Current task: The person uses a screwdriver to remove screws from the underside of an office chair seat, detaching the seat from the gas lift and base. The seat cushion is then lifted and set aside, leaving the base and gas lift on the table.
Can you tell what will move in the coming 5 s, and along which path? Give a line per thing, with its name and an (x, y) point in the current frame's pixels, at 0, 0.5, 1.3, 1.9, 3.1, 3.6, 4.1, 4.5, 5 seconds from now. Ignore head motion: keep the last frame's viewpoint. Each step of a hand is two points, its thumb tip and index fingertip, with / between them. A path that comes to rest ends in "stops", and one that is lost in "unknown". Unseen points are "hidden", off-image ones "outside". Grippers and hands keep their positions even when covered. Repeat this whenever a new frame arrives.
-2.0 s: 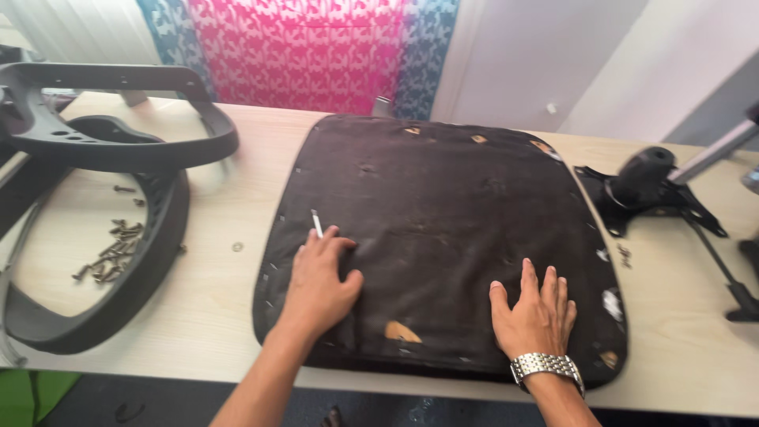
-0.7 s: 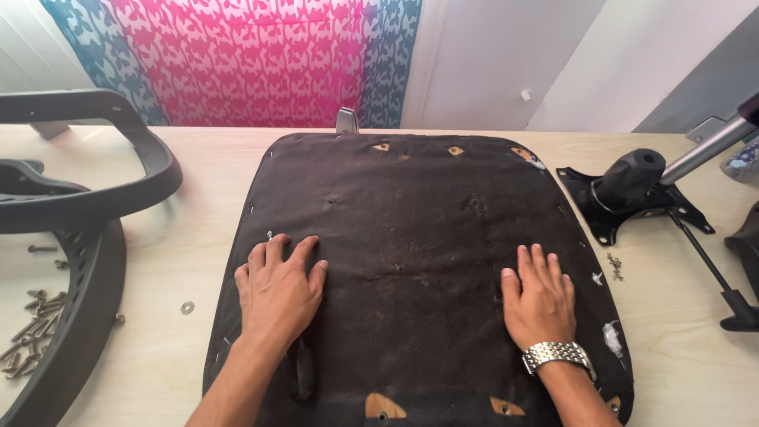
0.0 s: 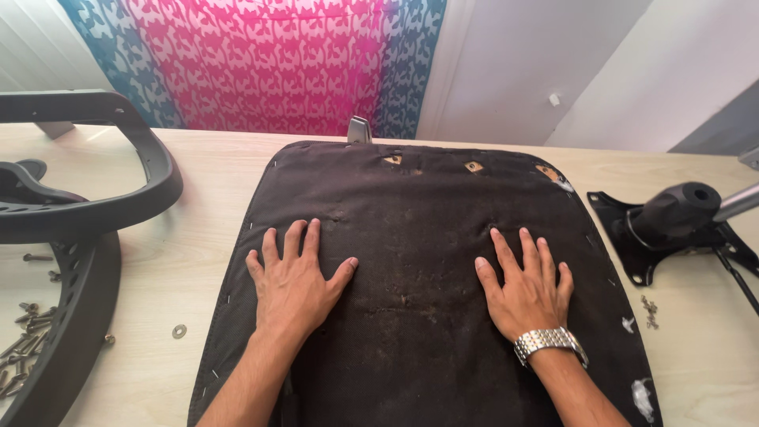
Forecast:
black-handled screwdriver: (273, 325) (273, 325) (273, 325) (273, 325) (273, 325) (273, 325) (274, 319) (436, 412) (684, 412)
left hand: (353, 263)/(314, 223) (355, 256)/(332, 222) (357, 256)/(335, 215) (359, 255)/(333, 221) (415, 393)/(370, 335) outside/(369, 397) (277, 396)/(239, 395) outside outside/(405, 401)
right hand: (480, 263)/(496, 233) (481, 255)/(495, 233) (479, 252)/(494, 221) (474, 258)/(497, 229) outside/(496, 357) outside/(494, 365) outside outside outside

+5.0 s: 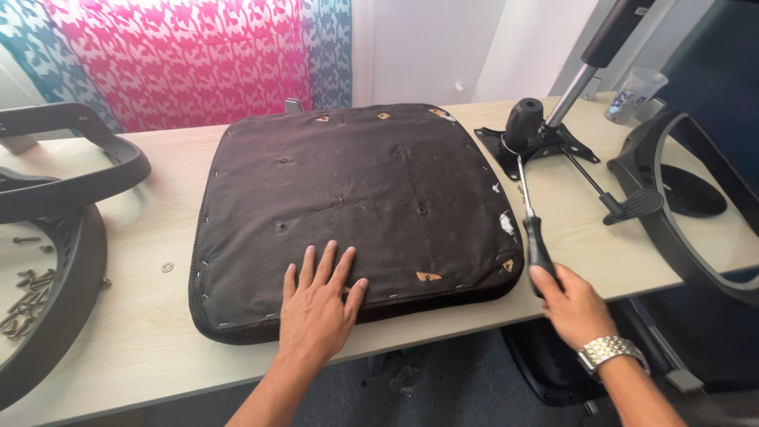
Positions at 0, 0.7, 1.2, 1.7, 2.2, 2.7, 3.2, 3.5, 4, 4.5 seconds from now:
left hand: (365, 282)/(348, 245) (384, 292)/(345, 260) (495, 400)/(491, 314) outside outside outside outside outside outside outside
right hand: (533, 272)/(539, 289) (539, 271)/(560, 271) (569, 412)/(598, 405) outside outside outside outside outside outside outside

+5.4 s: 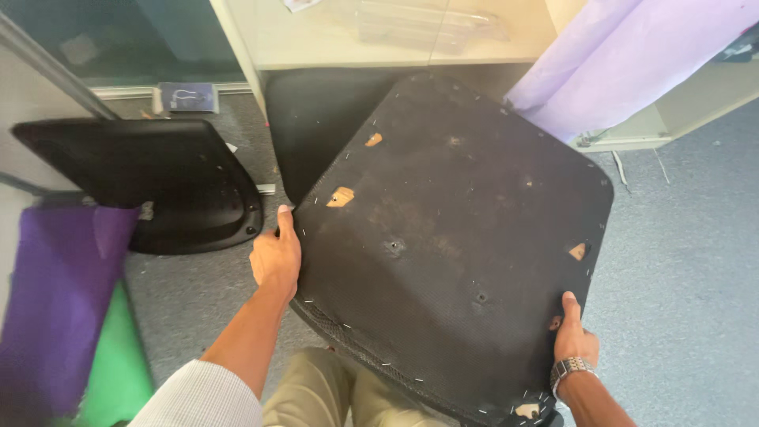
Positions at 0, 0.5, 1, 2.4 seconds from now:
black seat cushion with mesh edge: (445, 249) (394, 225) (269, 311) outside
left hand: (285, 208)/(290, 238) (132, 320)/(186, 342) outside unknown
right hand: (570, 295)/(566, 331) (548, 263)/(547, 297) (462, 274)/(474, 291) outside

